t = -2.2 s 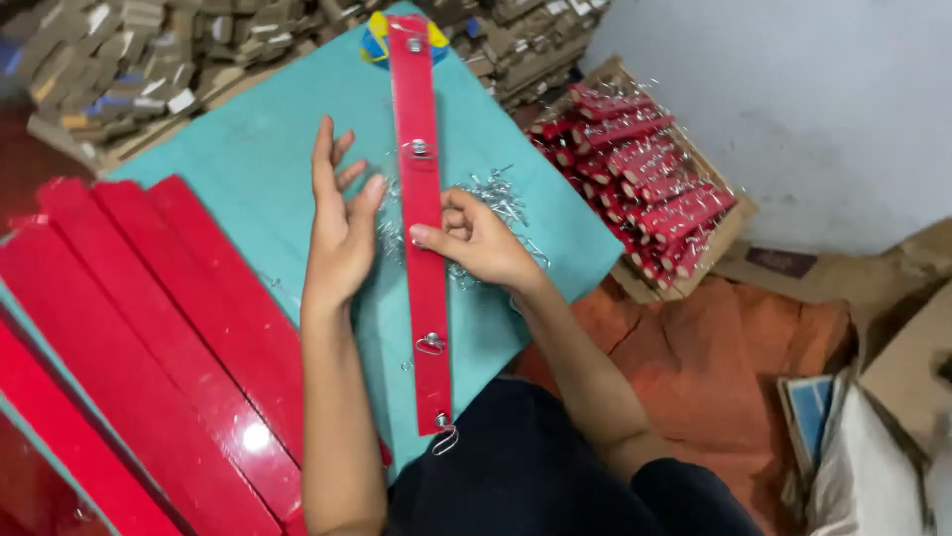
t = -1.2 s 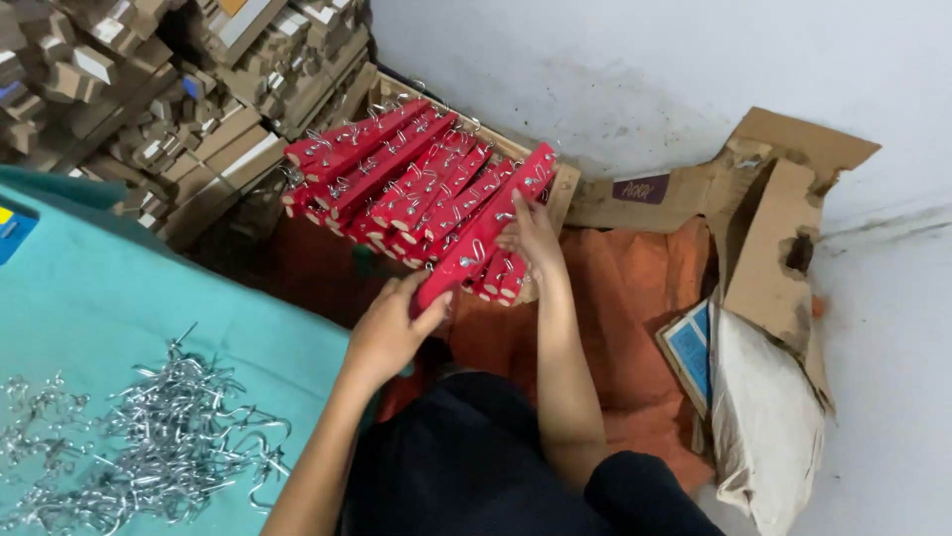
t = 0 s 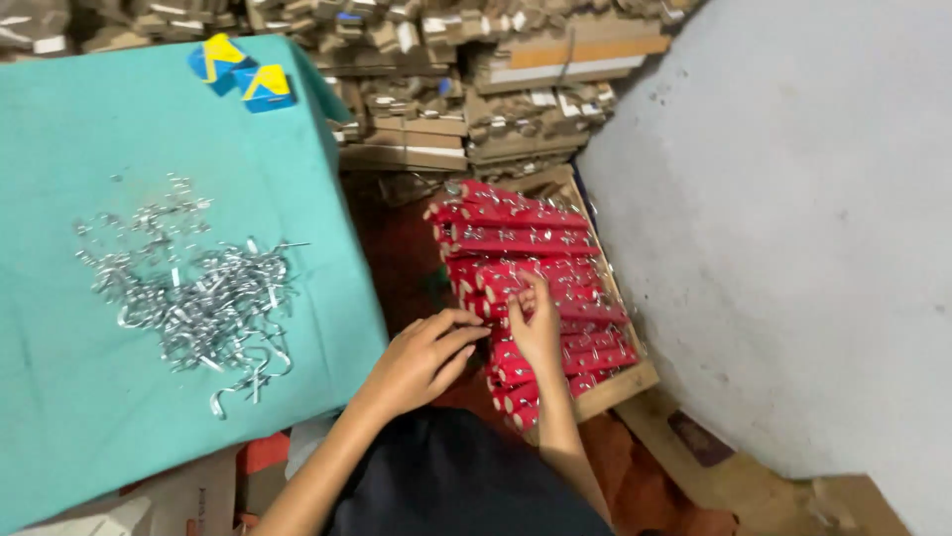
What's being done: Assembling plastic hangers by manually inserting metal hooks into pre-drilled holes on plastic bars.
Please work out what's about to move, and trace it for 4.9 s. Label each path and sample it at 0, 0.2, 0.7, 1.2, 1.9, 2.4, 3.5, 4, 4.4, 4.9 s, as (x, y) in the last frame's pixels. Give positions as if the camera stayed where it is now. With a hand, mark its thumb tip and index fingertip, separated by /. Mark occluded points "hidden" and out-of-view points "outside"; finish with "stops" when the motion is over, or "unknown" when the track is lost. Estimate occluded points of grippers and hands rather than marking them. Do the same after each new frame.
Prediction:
red hanger bar: outside outside outside outside outside outside (17, 276) (25, 277) (28, 278) (53, 277)
left hand: (470, 347)/(485, 335) (355, 350)/(372, 330) outside outside outside outside (3, 239)/outside (11, 240)/outside (7, 241)/outside (24, 240)/(4, 148)
right hand: (512, 300)/(519, 275) (455, 281)/(448, 265) (105, 394)/(80, 388) outside outside (99, 225)/(95, 203) (8, 125)/outside (49, 135)/(51, 134) outside (13, 146)/(27, 136)

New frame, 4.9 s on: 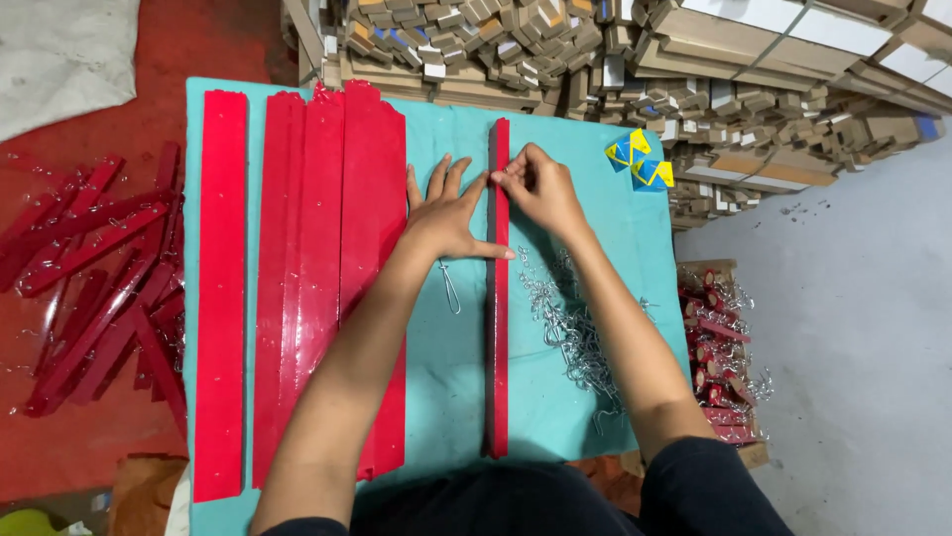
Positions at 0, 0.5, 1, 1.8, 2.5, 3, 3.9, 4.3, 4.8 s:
red hanger bar: (498, 286) (500, 287) (500, 288) (499, 287) (500, 286) (498, 284) (499, 263) stops
small metal screw eye: (497, 176) (499, 171) (500, 167) (504, 169) (502, 165) (507, 153) stops
small metal screw eye: hidden hidden hidden hidden hidden hidden (508, 340) (506, 361) (499, 362)
left hand: (513, 259)/(485, 175) (514, 261)/(485, 177) (514, 260)/(485, 176) (514, 260)/(485, 176) (515, 257)/(485, 178) (512, 253)/(485, 177) (507, 294)/(520, 181) stops
right hand: (496, 178)/(509, 173) (493, 170)/(507, 171) (496, 165)/(510, 171) (503, 174)/(506, 169) (504, 165)/(506, 167) (514, 172)/(523, 175) (519, 343)/(513, 337) (512, 362)/(513, 366) (494, 375)/(505, 354)

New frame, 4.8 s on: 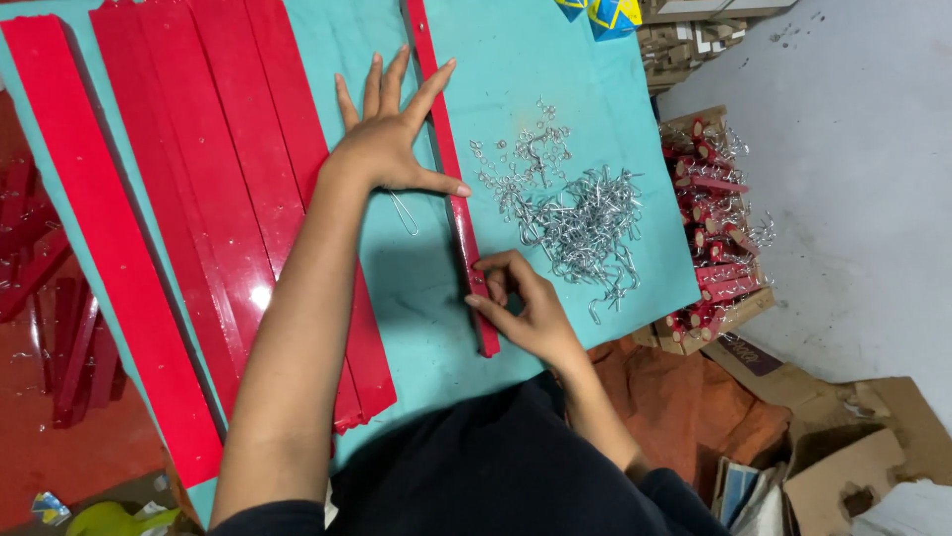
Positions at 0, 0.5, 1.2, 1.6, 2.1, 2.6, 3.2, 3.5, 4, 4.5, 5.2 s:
small metal screw eye: (474, 283) (472, 280) (466, 279) (471, 285) (469, 280) (461, 283) (463, 286) (462, 286) (461, 288) (449, 292) (434, 296)
left hand: (467, 202)/(452, 64) (466, 206)/(452, 67) (465, 204)/(453, 67) (464, 205)/(453, 66) (462, 203)/(452, 65) (461, 203)/(448, 66) (462, 204)/(451, 67) (458, 206)/(448, 69) (461, 208)/(448, 69) (461, 205)/(449, 66) (436, 215)/(418, 65)
right hand: (471, 298)/(478, 273) (472, 278)/(490, 299) (462, 280)/(481, 292) (474, 290)/(469, 285) (471, 290)/(466, 282) (457, 285)/(467, 285) (461, 294)/(480, 294) (461, 293)/(467, 286) (461, 296)/(474, 288) (464, 282)/(484, 291) (512, 211)/(514, 192)

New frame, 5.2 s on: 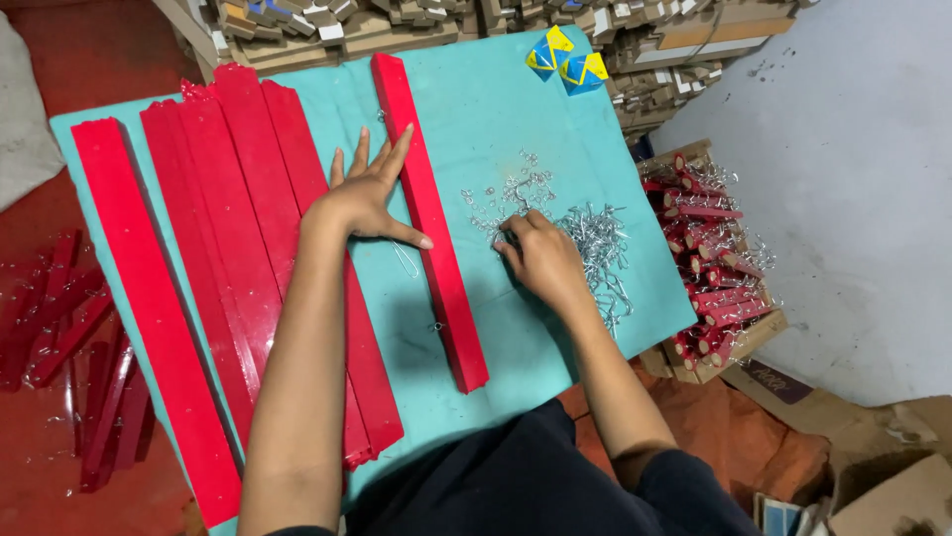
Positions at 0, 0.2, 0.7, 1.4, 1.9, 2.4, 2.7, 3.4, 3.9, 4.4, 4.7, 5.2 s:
metal hook: hidden (504, 250) (451, 220) (454, 218) (446, 215) (444, 220) stops
metal hook: hidden hidden hidden hidden hidden hidden hidden (460, 163) (433, 187) (425, 149) (438, 139) (437, 140)
left hand: (433, 256)/(410, 130) (431, 261)/(409, 132) (436, 269)/(407, 129) (437, 271)/(407, 132) stops
right hand: (504, 249)/(504, 231) (503, 262)/(506, 244) (459, 220)/(449, 211) (458, 218)/(451, 210) (453, 218)/(441, 214) (447, 223)/(438, 222) (494, 214)/(488, 192) (477, 168)/(462, 162) (439, 210)/(429, 193) (430, 151)/(422, 143) (445, 129)/(437, 120) (440, 132)/(434, 128)

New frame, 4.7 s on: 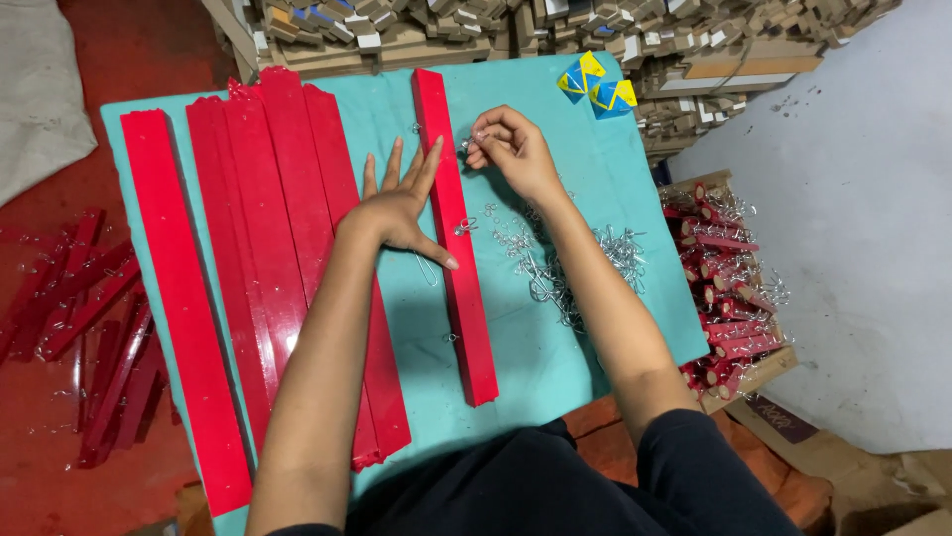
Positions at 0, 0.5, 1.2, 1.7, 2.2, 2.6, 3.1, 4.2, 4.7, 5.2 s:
metal hook: hidden hidden hidden hidden hidden hidden (600, 230) (576, 165) (464, 108) (459, 90)
right hand: (478, 135)/(471, 126) (472, 138)/(466, 133) (474, 139)/(467, 135) (468, 143)/(462, 139) (456, 150)/(447, 149) (456, 153)/(447, 149) (600, 223)/(600, 220) (588, 162)/(605, 163) (458, 112)/(460, 98) (460, 96)/(456, 88)

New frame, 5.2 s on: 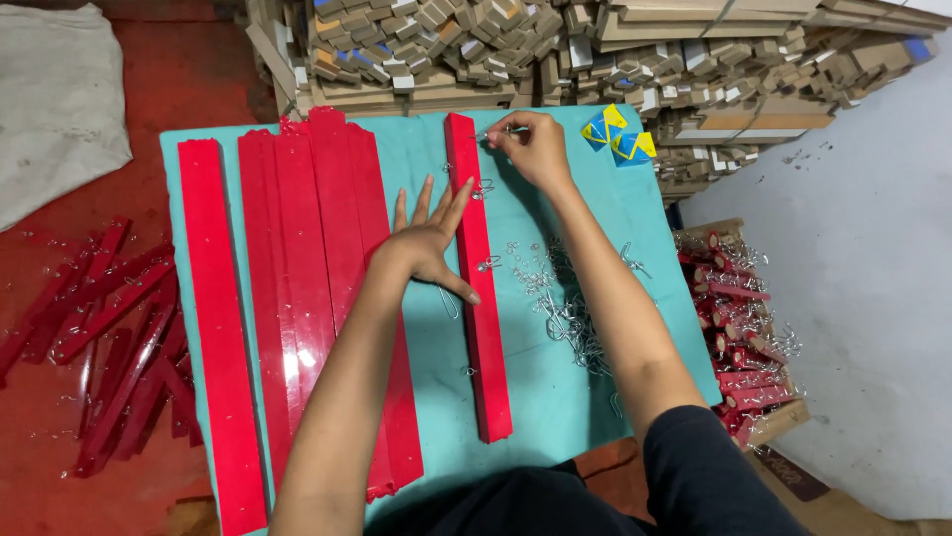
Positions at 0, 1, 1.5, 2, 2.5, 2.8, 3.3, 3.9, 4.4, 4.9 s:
red hanger bar: (478, 277) (480, 276) (489, 272) (490, 271) (485, 269) (485, 266) (476, 265) (489, 257) (518, 257) (540, 252)
metal hook: (495, 134) (495, 134) (481, 126) (472, 128) (471, 116) stops
metal hook: hidden hidden hidden hidden hidden hidden (578, 241) (572, 296) (573, 328) (565, 294)
left hand: (484, 313)/(471, 177) (485, 309)/(471, 175) (484, 306)/(474, 180) (488, 304)/(477, 182) (488, 297)/(477, 183) (500, 299)/(474, 179) (482, 299)/(476, 178) (498, 292)/(493, 173) (522, 280)/(536, 172) (538, 256)/(569, 210)
right hand: (491, 138)/(488, 130) (495, 133)/(490, 129) (484, 121)/(480, 125) (471, 130)/(469, 126) (508, 167)/(510, 141) (591, 248)/(585, 233) (584, 250)/(581, 243) (579, 297)/(594, 302) (575, 335)/(578, 319) (563, 301)/(563, 295)

